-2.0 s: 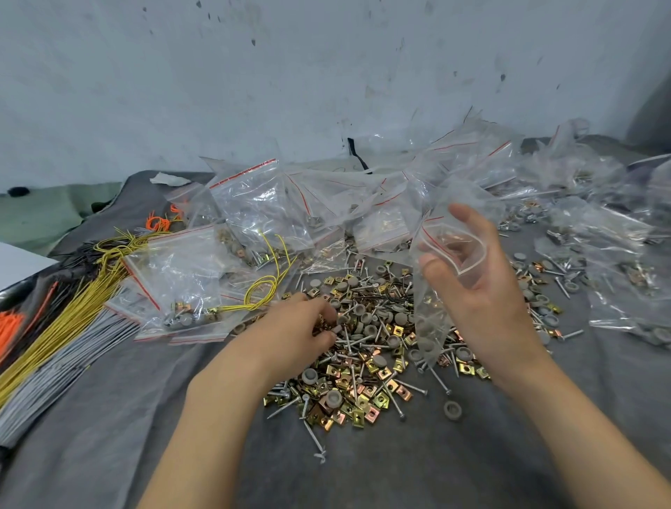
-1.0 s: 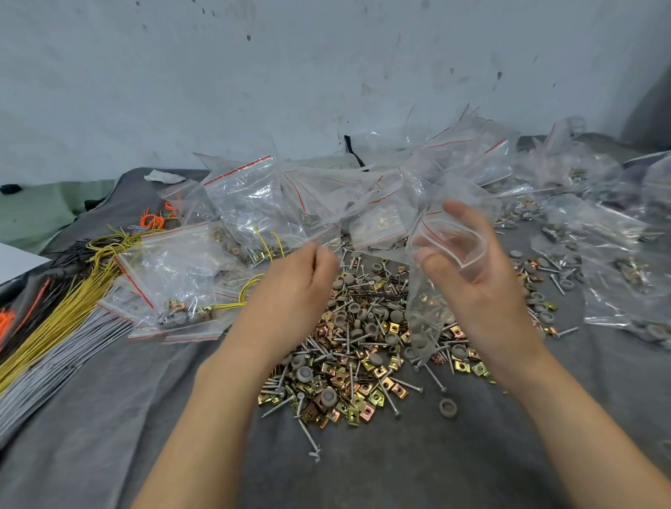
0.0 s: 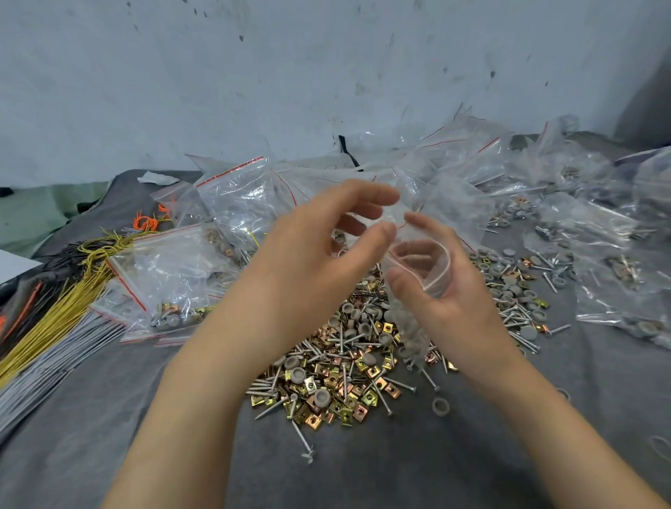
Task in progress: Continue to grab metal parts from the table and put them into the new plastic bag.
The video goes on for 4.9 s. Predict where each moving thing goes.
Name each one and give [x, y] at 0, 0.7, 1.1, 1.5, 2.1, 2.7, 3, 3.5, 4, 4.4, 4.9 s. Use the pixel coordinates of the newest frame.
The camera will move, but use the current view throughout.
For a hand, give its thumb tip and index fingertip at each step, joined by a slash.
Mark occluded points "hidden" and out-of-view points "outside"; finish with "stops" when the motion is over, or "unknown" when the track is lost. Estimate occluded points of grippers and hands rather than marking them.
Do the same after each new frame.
small clear zip bag with red seal line: [414, 291] [428, 274] [423, 273] [421, 278] [407, 285] [400, 287] [409, 284] [423, 270] stops
silver screw: hidden hidden hidden hidden [334, 230] [391, 224] hidden hidden hidden hidden hidden
left hand: [393, 222]/[406, 197] [350, 327]/[337, 314] [323, 311]/[328, 309] [322, 283]/[323, 283] [329, 237]/[337, 227] [378, 198]/[389, 203] [362, 181]/[378, 185] [358, 322]/[358, 317] [356, 318]/[355, 308] [345, 269]/[351, 264] [339, 266]/[353, 250]
right hand: [387, 268]/[403, 215] [406, 258]/[422, 207] [400, 260]/[416, 210] [397, 264]/[413, 212] [382, 277]/[395, 219] [373, 283]/[391, 221] [382, 278]/[398, 218] [401, 258]/[418, 202] [399, 255]/[414, 200] [399, 256]/[413, 201] [400, 258]/[421, 199]

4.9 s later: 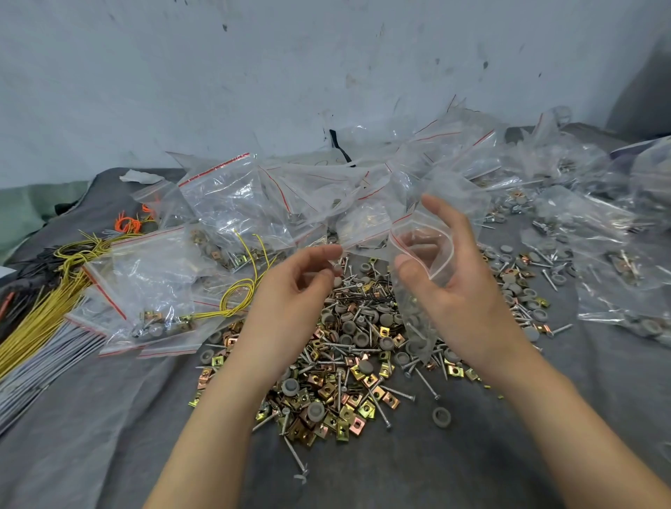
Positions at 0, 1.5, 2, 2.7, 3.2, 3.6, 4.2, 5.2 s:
small clear zip bag with red seal line: [417, 273] [407, 287] stops
left hand: [331, 269]/[346, 253] [385, 236]/[397, 201] [349, 337]/[362, 333] [324, 292]/[337, 284] [336, 299]/[342, 285] [335, 286]/[342, 267] [394, 253]/[412, 222] [368, 341]/[377, 332]
right hand: [397, 261]/[418, 197] [376, 283]/[401, 210] [389, 277]/[408, 210] [391, 276]/[411, 208] [389, 279]/[405, 211] [386, 282]/[401, 213] [376, 286]/[401, 214] [384, 283]/[406, 209]

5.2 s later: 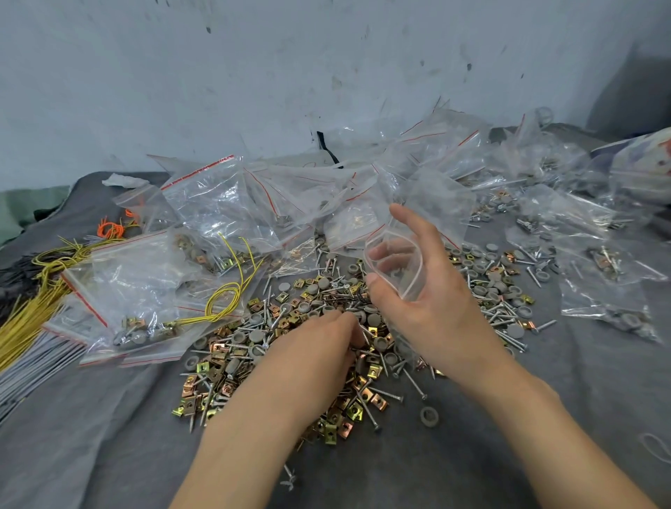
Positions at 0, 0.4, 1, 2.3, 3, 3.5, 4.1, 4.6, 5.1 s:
small clear zip bag with red seal line: [394, 288] [392, 286] [394, 286] [401, 287] [406, 281] [402, 283] stops
silver screw: hidden [360, 344] [311, 268] hidden hidden hidden hidden hidden hidden
left hand: [356, 342]/[364, 333] [350, 331]/[363, 326] [316, 281]/[329, 285] [381, 213]/[389, 202] [320, 333]/[340, 328] [354, 349]/[356, 333] [348, 341]/[349, 336] [324, 295]/[332, 295] [315, 292]/[326, 274]
right hand: [369, 284]/[389, 209] [367, 284]/[386, 208] [367, 282]/[388, 210] [371, 274]/[395, 207] [381, 271]/[401, 202] [378, 272]/[397, 205] stops

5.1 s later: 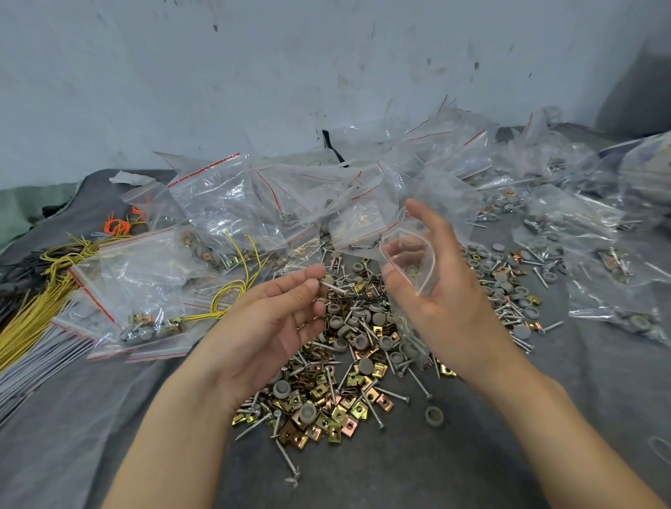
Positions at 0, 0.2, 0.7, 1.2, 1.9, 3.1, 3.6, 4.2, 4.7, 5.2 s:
small clear zip bag with red seal line: [407, 281] [406, 282] [403, 284] [412, 279] [433, 269] [436, 270] [430, 270] [428, 271] [428, 270] [419, 275]
silver screw: [333, 288] [323, 274] [354, 217] hidden hidden hidden hidden hidden hidden hidden
silver screw: hidden hidden hidden hidden hidden hidden hidden [352, 277] [346, 264] [363, 229]
left hand: [321, 290]/[332, 273] [322, 277]/[323, 257] [326, 217]/[344, 204] [359, 223]/[360, 198] [335, 343]/[341, 337] [314, 343]/[313, 332] [318, 285]/[335, 282] [350, 284]/[364, 272] [347, 278]/[356, 268] [342, 223]/[360, 208]
right hand: [384, 275]/[405, 204] [383, 275]/[404, 204] [380, 276]/[401, 204] [389, 264]/[411, 200] [416, 241]/[435, 189] [421, 243]/[437, 188] [416, 244]/[433, 190] [412, 245]/[431, 192] [412, 245]/[432, 191] [393, 258]/[418, 196]

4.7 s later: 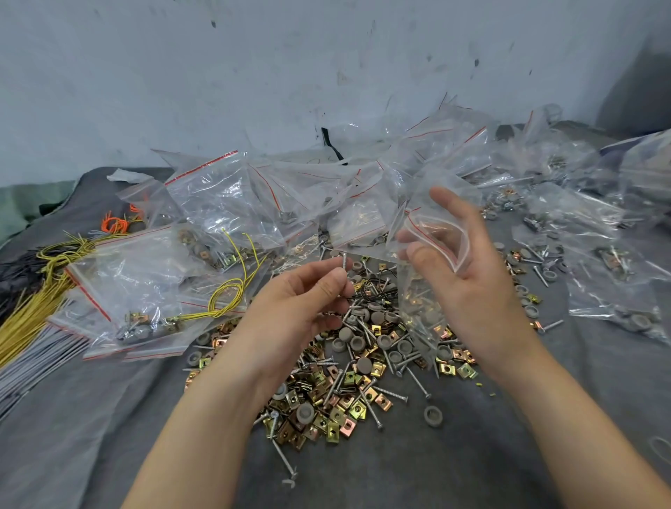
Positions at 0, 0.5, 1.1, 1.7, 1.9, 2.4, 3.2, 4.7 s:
small clear zip bag with red seal line: [427, 269] [417, 274] [410, 278] [425, 272] [430, 271] [424, 273] [419, 277] [414, 280]
silver screw: [344, 262] [361, 227] hidden hidden hidden hidden hidden hidden
left hand: [345, 277]/[355, 266] [339, 220]/[358, 205] [388, 207]/[398, 187] [290, 301]/[286, 297] [267, 313]/[261, 312] [259, 325]/[239, 333] [316, 322]/[315, 290] [304, 288]/[311, 303]
right hand: [411, 244]/[431, 188] [392, 256]/[417, 193] [382, 253]/[404, 197] [407, 248]/[429, 187] [411, 246]/[434, 186] [404, 247]/[427, 187] [394, 252]/[417, 194] [393, 257]/[407, 200]

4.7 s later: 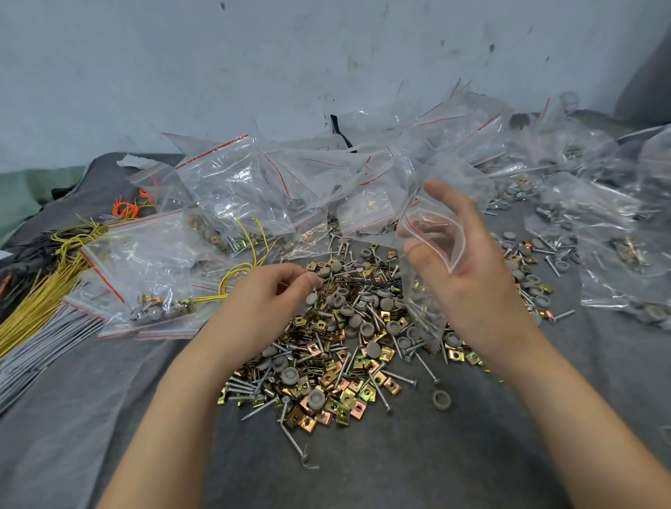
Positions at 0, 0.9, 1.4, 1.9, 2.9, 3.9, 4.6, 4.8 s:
small clear zip bag with red seal line: [427, 265] [426, 265] [405, 272] [411, 271] [427, 263] stops
left hand: [315, 272]/[321, 287] [305, 255]/[317, 247] [352, 207]/[377, 193] [408, 222]/[413, 184] [311, 310]/[318, 303] [294, 300]/[304, 294] [299, 308]/[295, 309] [310, 306]/[316, 300]
right hand: [406, 242]/[421, 185] [402, 248]/[416, 189] [375, 271]/[397, 192] [372, 268]/[399, 191] [401, 250]/[422, 180] [396, 250]/[420, 184] stops

